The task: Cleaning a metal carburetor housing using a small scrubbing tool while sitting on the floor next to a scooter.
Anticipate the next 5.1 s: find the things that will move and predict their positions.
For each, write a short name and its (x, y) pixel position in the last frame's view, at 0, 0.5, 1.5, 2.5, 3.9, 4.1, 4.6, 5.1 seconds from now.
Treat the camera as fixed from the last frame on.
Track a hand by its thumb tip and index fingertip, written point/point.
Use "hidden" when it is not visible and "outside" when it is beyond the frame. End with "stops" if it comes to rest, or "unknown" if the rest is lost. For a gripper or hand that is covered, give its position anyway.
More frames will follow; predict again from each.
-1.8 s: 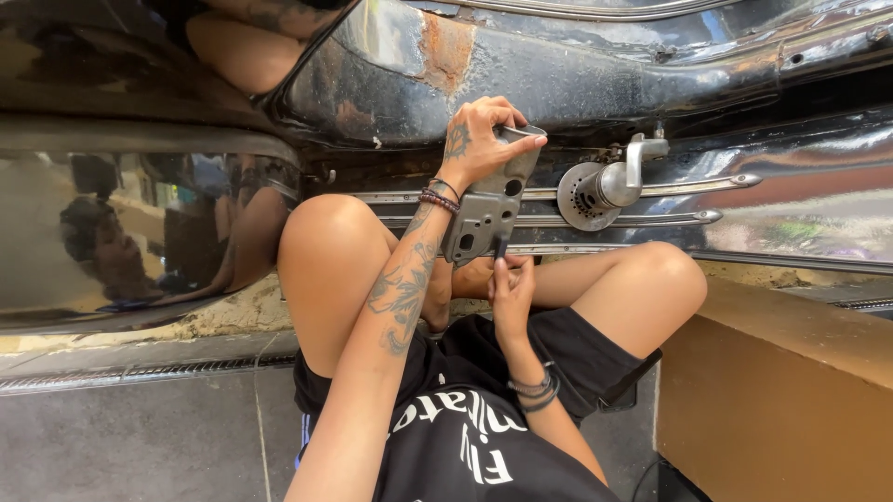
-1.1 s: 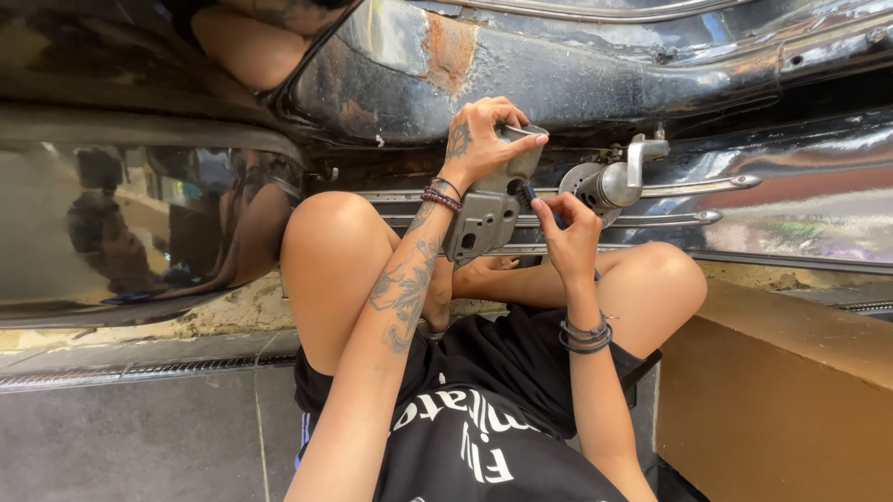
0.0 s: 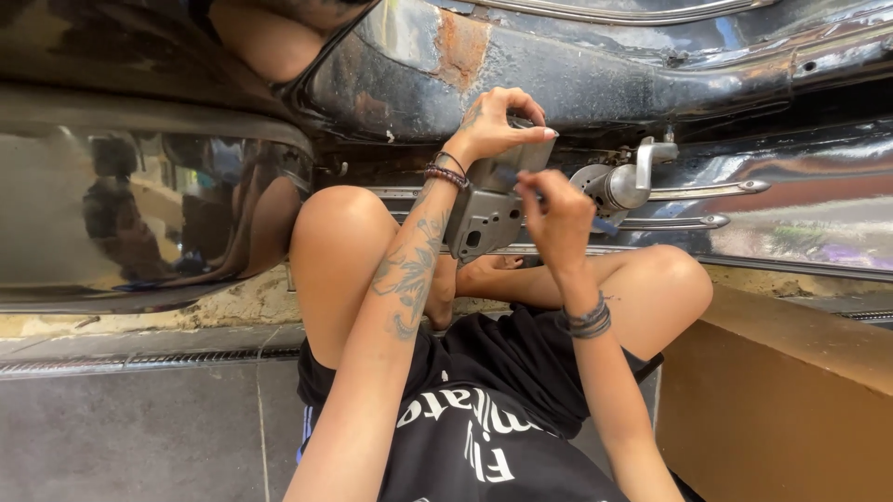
gray metal carburetor housing: (500, 192) (496, 192) (488, 199) (490, 190) (493, 174) stops
small blue scrubbing brush: (561, 204) (556, 192) (536, 211) (572, 184) (586, 179) (583, 180) (567, 196) (566, 199)
left hand: (547, 137)/(537, 127) (542, 138)/(526, 136) (543, 145)/(528, 138) (488, 225)/(448, 188) (479, 196)/(495, 146) (478, 202)/(489, 148) (480, 210)/(483, 147) (482, 195)/(483, 152)
right hand: (521, 192)/(523, 185) (517, 187)/(518, 178) (501, 201)/(504, 198) (537, 183)/(553, 133) (573, 163)/(576, 153) (568, 172)/(568, 163) (541, 175)/(543, 173) (541, 180)/(544, 178)

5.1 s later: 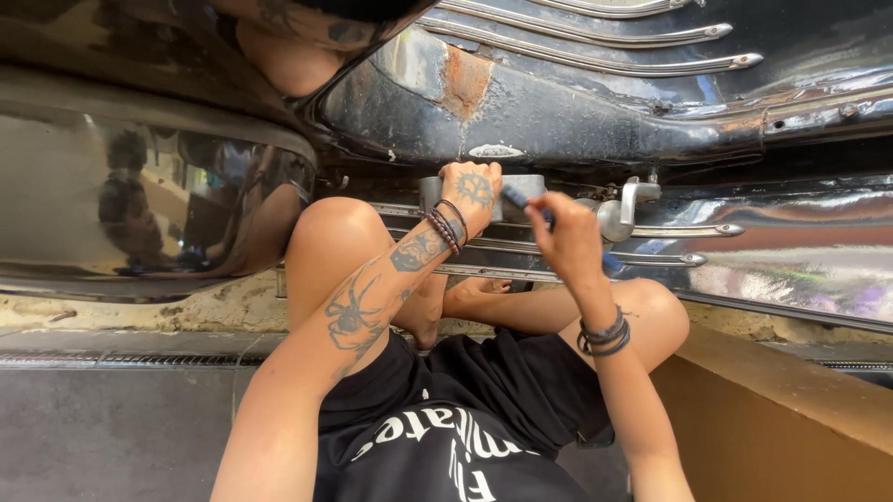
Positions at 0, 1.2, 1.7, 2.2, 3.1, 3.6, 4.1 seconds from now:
gray metal carburetor housing: (491, 198) (490, 194) (492, 191) (492, 193) (476, 205) stops
small blue scrubbing brush: (558, 226) (556, 232) (558, 227) (578, 207) (510, 229) (511, 247) (498, 254)
left hand: (478, 218)/(482, 177) (480, 205)/(480, 176) (476, 219)/(480, 176) (469, 223)/(476, 168) (402, 170)/(448, 182) (393, 174)/(445, 184) (387, 175)/(445, 181)
right hand: (536, 206)/(539, 204) (530, 207)/(533, 208) (525, 209)/(528, 208) (556, 186)/(558, 184) (495, 209)/(494, 188) (500, 225)/(496, 205) (490, 230)/(486, 209)

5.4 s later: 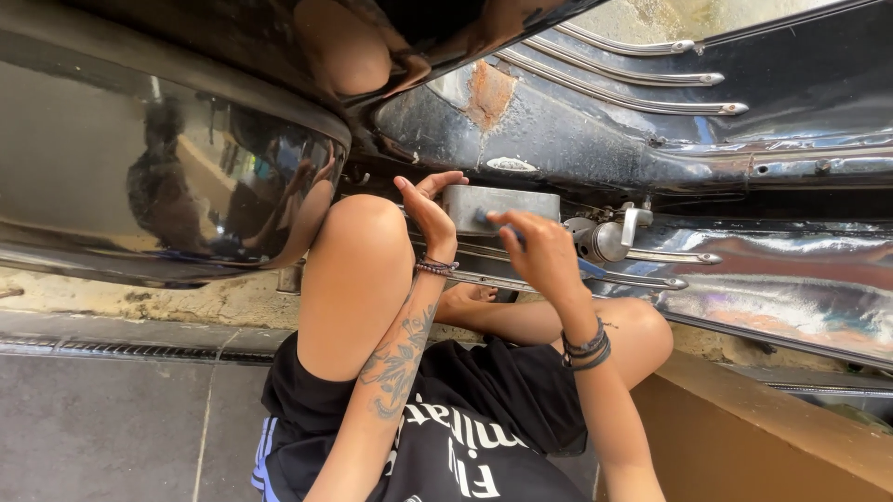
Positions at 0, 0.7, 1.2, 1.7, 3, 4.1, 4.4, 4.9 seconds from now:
gray metal carburetor housing: (497, 211) (515, 212) (533, 212) (518, 211) (503, 209) (505, 208) (518, 213) (518, 215)
small blue scrubbing brush: (530, 244) (573, 237) (573, 234) (563, 234) (556, 235) (533, 256) stops
left hand: (397, 176)/(461, 171) (469, 183)/(483, 184) (515, 187)/(509, 194) (529, 203)/(524, 183) (529, 222)/(515, 191) (515, 210)/(530, 187) (526, 217)/(542, 194) (529, 220)/(547, 196)
right hand: (504, 231)/(494, 222) (560, 225)/(567, 203) (573, 227)/(583, 199) (568, 227)/(576, 201) (551, 226)/(561, 205) (532, 257)/(539, 247) stops

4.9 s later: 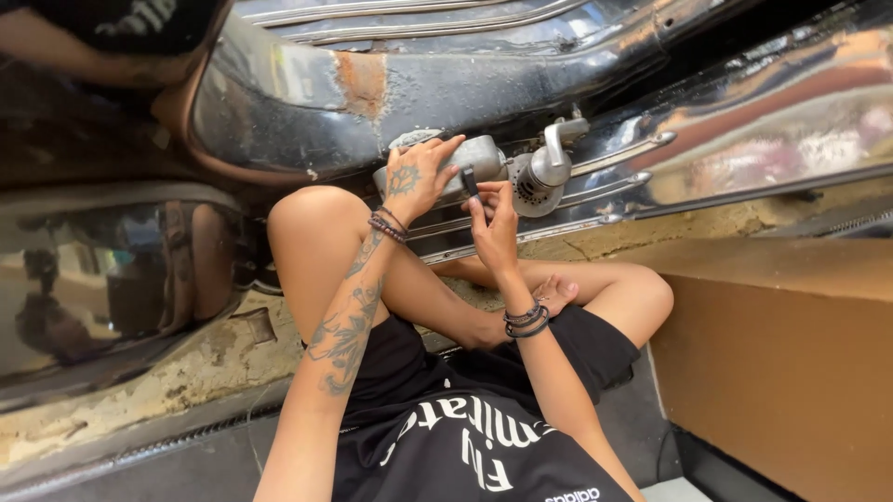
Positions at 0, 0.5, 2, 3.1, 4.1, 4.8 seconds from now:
small blue scrubbing brush: (477, 199) (488, 202) (471, 184) (489, 189) (496, 169) (500, 167)
left hand: (458, 170)/(465, 140) (449, 164)/(455, 141) (443, 152)/(448, 143) (416, 120)/(433, 148) (414, 121)/(431, 151) (414, 121)/(434, 155)
right hand: (476, 199)/(480, 188) (486, 200)/(490, 189) (467, 189)/(469, 168) (464, 178)/(459, 166) (460, 171)/(458, 159) (468, 173)/(466, 159)

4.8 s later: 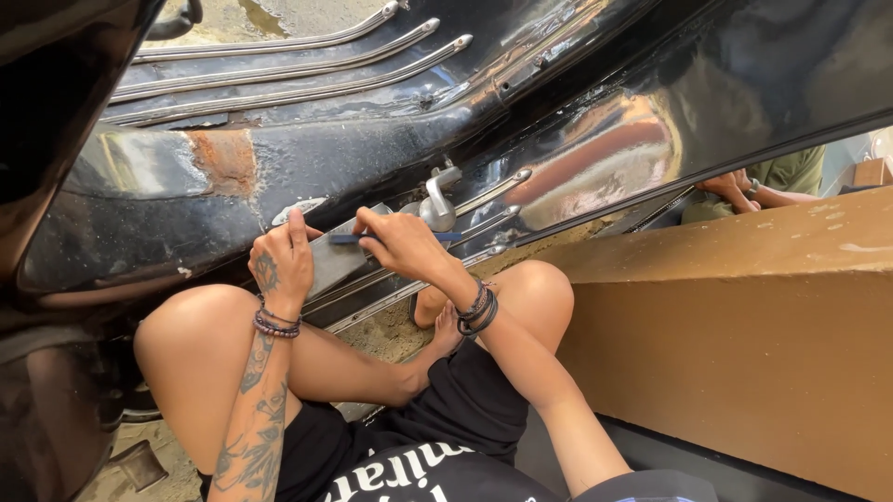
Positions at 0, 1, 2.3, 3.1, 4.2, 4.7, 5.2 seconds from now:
small blue scrubbing brush: (392, 238) (387, 247) (426, 258) (374, 287) (403, 258) stops
right hand: (361, 250)/(356, 236) (365, 252)/(363, 242) (397, 237)/(405, 230) (343, 277)/(347, 269) (384, 244)/(388, 239) (379, 249)/(385, 242) (377, 251)/(381, 238)

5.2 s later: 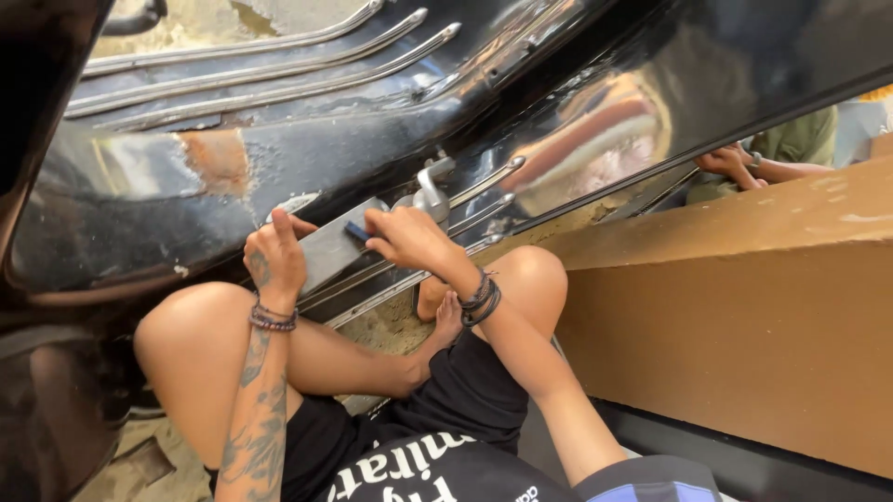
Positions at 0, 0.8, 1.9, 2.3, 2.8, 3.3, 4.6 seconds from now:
small blue scrubbing brush: (395, 251) (370, 246) (368, 240) (371, 223) (382, 217) (388, 213) (345, 223)
left hand: (275, 209)/(319, 229) (278, 211)/(315, 228) (318, 300)/(290, 240) (318, 289)/(291, 237) (320, 286)/(294, 230) (309, 297)/(292, 244) (284, 242)/(282, 242)
right hand: (373, 244)/(377, 230) (347, 244)/(350, 228) (353, 249)/(352, 238) (362, 236)/(364, 226) (362, 229)/(359, 217) (362, 238)/(358, 232) (321, 247)/(315, 244)

